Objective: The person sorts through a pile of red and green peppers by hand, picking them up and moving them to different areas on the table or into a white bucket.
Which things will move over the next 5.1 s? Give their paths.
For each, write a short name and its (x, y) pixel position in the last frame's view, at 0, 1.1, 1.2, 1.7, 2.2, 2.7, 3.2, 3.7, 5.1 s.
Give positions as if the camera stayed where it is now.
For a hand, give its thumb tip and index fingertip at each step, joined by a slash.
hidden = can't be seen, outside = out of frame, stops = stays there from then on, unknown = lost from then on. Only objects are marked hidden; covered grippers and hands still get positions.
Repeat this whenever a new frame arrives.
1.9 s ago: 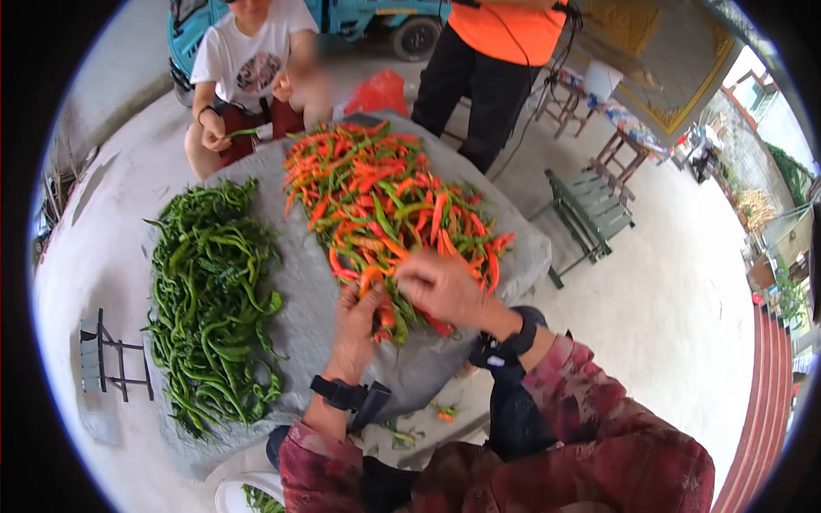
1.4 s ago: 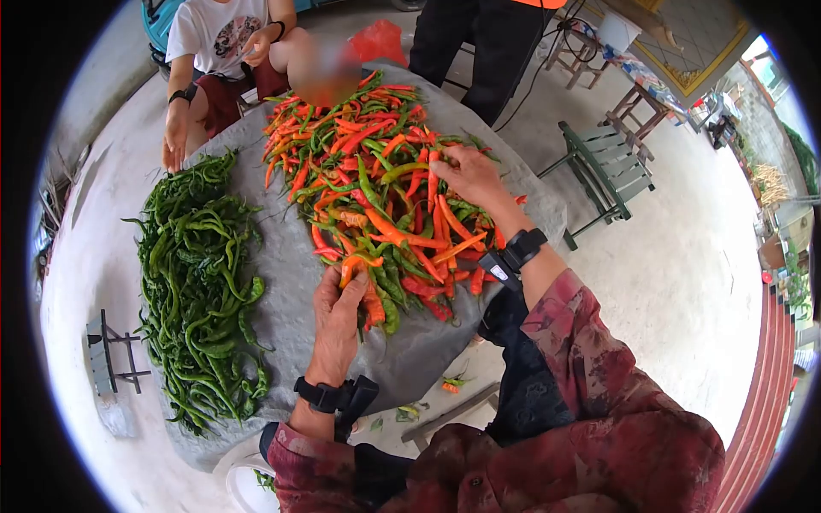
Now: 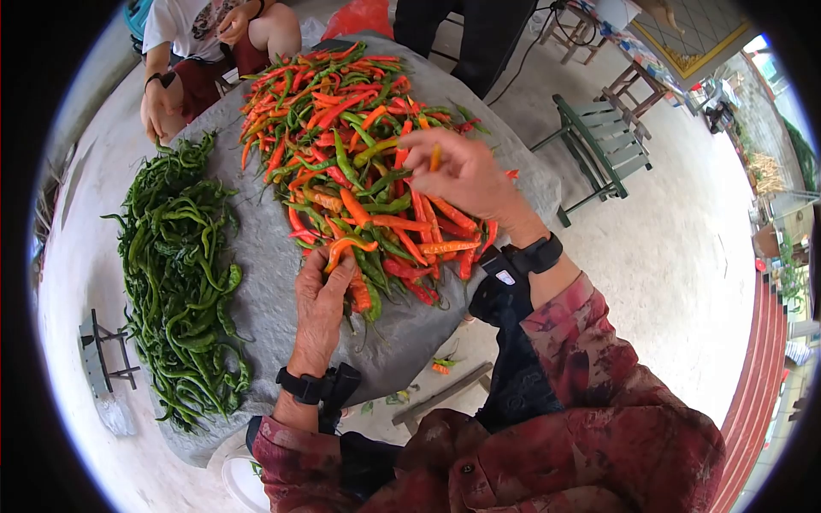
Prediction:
curved orange pepper: (341, 245) (312, 236) (307, 234) (305, 233) (315, 234) (319, 234) stops
left hand: (350, 259)/(353, 252) (320, 250)/(323, 239) (317, 249)/(320, 236) (316, 250)/(322, 238) (323, 251)/(329, 239) (327, 253)/(331, 237) (329, 247)/(335, 238) (329, 243)/(335, 233) (333, 250)/(336, 234)
right hand: (412, 189)/(398, 159) (385, 192)/(383, 164) (433, 130)/(433, 119) (444, 159)/(444, 147) (452, 173)/(448, 168) (397, 194)/(394, 177) (439, 135)/(428, 101) (435, 123)/(442, 114) (401, 214)/(393, 201)

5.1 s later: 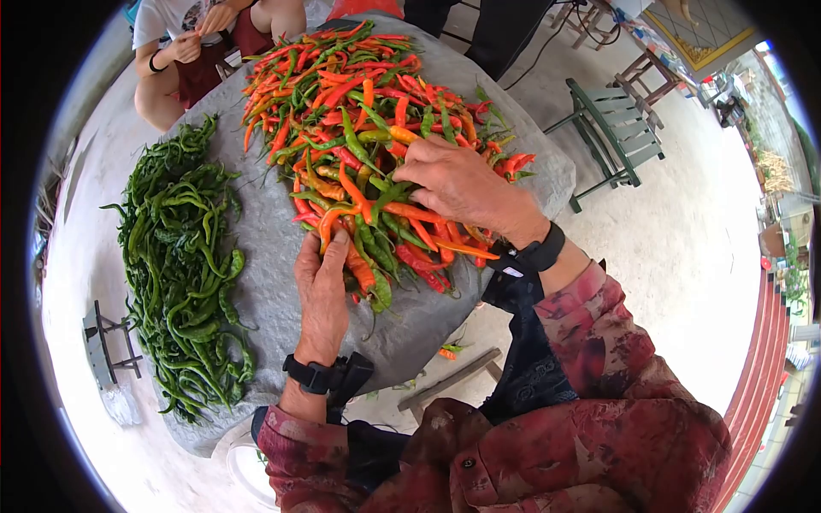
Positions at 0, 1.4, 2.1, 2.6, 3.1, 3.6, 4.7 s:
curved orange pepper: (330, 217) (313, 223) (303, 205) hidden hidden hidden hidden
long green pepper: hidden (380, 156) (411, 119) (425, 114) (374, 138) (303, 202) (258, 224)
left hand: (340, 234)/(343, 217) (336, 238)/(338, 225) (303, 231)/(299, 211) (307, 233)/(284, 212) (302, 234)/(295, 216) (330, 246)/(310, 219) (292, 232)/(305, 223)
right hand: (412, 196)/(405, 182) (389, 189)/(406, 189) (384, 160)/(398, 156) (424, 136)/(432, 143) (387, 164)/(391, 164) (308, 238)/(308, 208) (507, 108)/(503, 106)

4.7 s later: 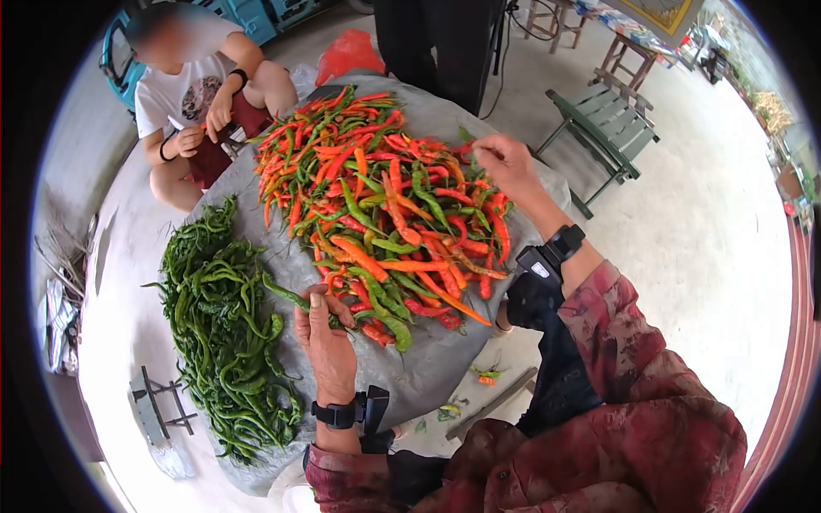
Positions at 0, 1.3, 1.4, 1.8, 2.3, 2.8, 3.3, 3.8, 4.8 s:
long green pepper: (287, 294) (304, 291) (301, 292) (297, 292) (302, 291) (310, 291) (306, 291) (303, 292) (291, 291)
slender yellow-orange pepper: hidden (426, 192) (411, 202) (411, 202) (411, 202) (411, 202) (411, 202) hidden hidden
left hand: (315, 296)/(325, 287) (333, 293)/(343, 289) (331, 294)/(344, 290) (329, 296)/(340, 289) (334, 295)/(345, 290) (341, 295)/(350, 291) (338, 295)/(348, 291) (333, 295)/(345, 291) (319, 294)/(330, 288)
right hand: (480, 148)/(477, 145) (437, 166)/(431, 174) (441, 158)/(437, 159) (439, 184)/(442, 173) (470, 145)/(464, 145) (487, 218)/(490, 198) (459, 177)/(453, 154) (402, 206)/(394, 191) (374, 216)/(376, 201)

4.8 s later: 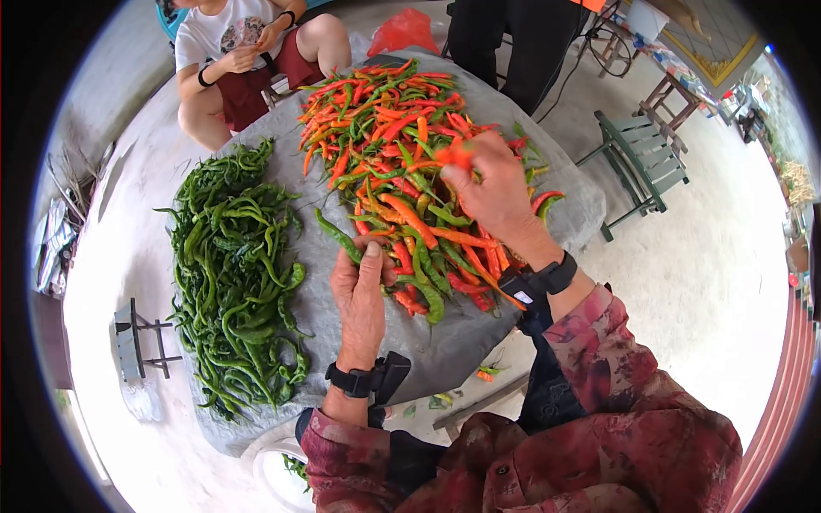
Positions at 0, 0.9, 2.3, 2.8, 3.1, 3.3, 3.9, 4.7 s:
long green pepper: (339, 236) (341, 236) (321, 242) (336, 240) (339, 241) (341, 241) (340, 243) (326, 246)
pair of red peppers: (454, 156) (471, 129) (413, 230) (409, 229) (411, 229) (394, 245) (386, 242) (358, 248)
slim green pepper: hidden (423, 126) (342, 237) (347, 233) (350, 235) (353, 235) (350, 237) (332, 238)
left hand: (371, 245)/(381, 243) (373, 245)/(385, 245) (346, 248)/(360, 243) (376, 251)/(379, 239) (387, 252)/(386, 238) (387, 253)/(388, 241) (382, 258)/(380, 245) (368, 249)/(363, 237)
right hand: (443, 180)/(448, 166) (457, 145)/(459, 131) (399, 253)/(389, 225) (393, 249)/(388, 226) (390, 254)/(382, 225) (381, 266)/(375, 228) (381, 261)/(375, 223) (374, 275)/(360, 229)

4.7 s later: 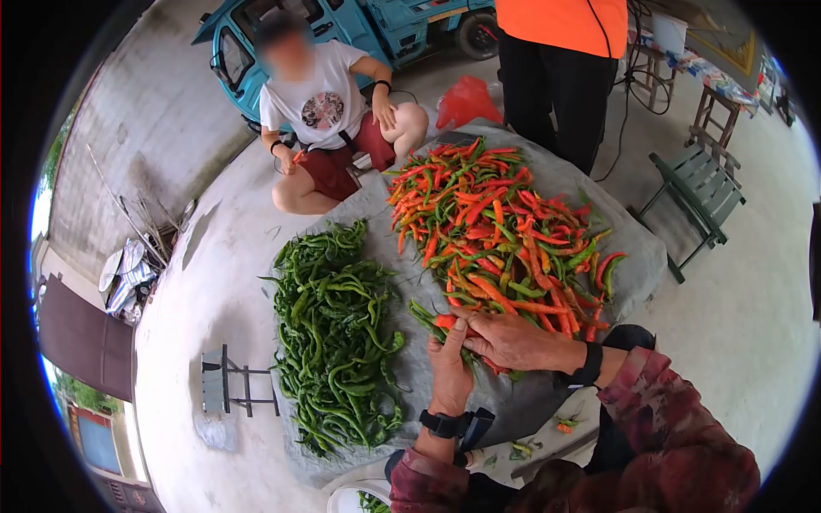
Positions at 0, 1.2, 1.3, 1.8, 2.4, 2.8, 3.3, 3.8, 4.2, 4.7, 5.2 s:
long green pepper: (425, 321) (432, 315) (436, 314) (455, 313) (460, 312) (458, 313) (465, 316) (456, 313) (436, 318) (448, 344) (441, 355)
pair of red peppers: (452, 322) (461, 341) (465, 341) (480, 343) (481, 343) (479, 345) (481, 354) (474, 345) (458, 346) (469, 359) (478, 381)
slim green pepper: (430, 314) (432, 311) (435, 310) (453, 311) (456, 310) (455, 312) (463, 316) (453, 312) (435, 316) (452, 334) (437, 344)
orange pepper with yellow tip: hidden hidden hidden (599, 249) (581, 259) (601, 208) (505, 340) (483, 330) (465, 332) (483, 356) (470, 362)
curved light green pepper: (609, 276) (609, 276) (609, 276) (609, 276) (609, 276) (609, 276) (609, 276) (606, 280) (595, 258) (491, 335) (466, 331)
curved red pepper: (602, 267) (602, 267) (602, 267) (602, 267) (602, 267) (602, 267) (602, 267) (598, 270) (595, 243) (471, 325) (482, 358)
left hand: (459, 323)/(455, 313) (465, 328)/(463, 327) (470, 329)/(467, 325) (482, 330)/(480, 324) (486, 331)/(483, 331) (487, 334)/(482, 329) (500, 351)/(484, 324) (478, 330)/(478, 318) (462, 330)/(464, 324) (475, 352)/(470, 340) (447, 367)/(432, 345)
right hand: (464, 343)/(452, 308) (542, 233)/(541, 224) (538, 238)/(538, 228) (505, 303)/(510, 296) (584, 247)/(591, 241) (603, 210)/(608, 204) (497, 331)/(496, 318) (603, 267)/(607, 254) (600, 263)/(597, 234) (492, 344)/(479, 319) (480, 330)/(470, 313)

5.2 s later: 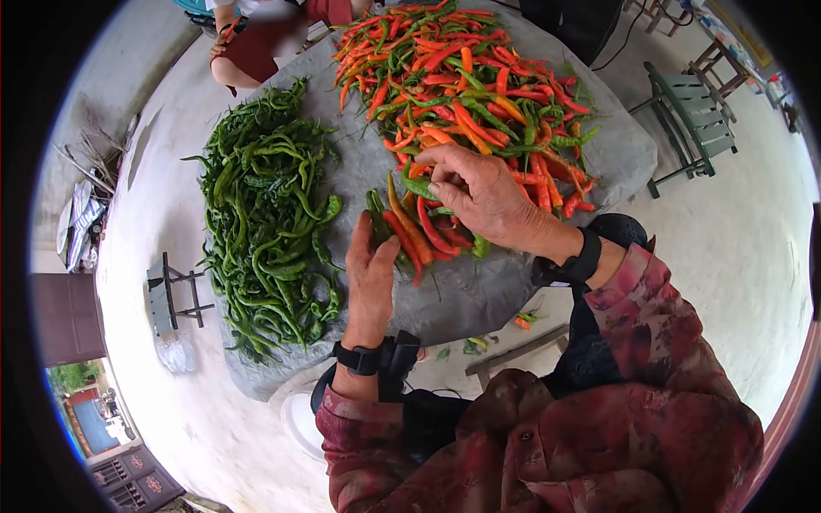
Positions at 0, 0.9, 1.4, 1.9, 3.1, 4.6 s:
curved light green pepper: (418, 186) (418, 201) (391, 199) (386, 196) (415, 193) (433, 184)
handful of red and green peppers: hidden hidden hidden hidden (569, 103) (530, 86)
left hand: (392, 237)/(374, 209) (397, 240)/(383, 220) (400, 212)/(416, 216) (376, 189)/(396, 189) (411, 171)/(415, 183) (434, 176)/(435, 189)
right hand: (437, 186)/(424, 162) (437, 203)/(424, 184) (420, 231)/(404, 200) (409, 234)/(410, 202) (570, 142)/(574, 134) (531, 105)/(531, 88)

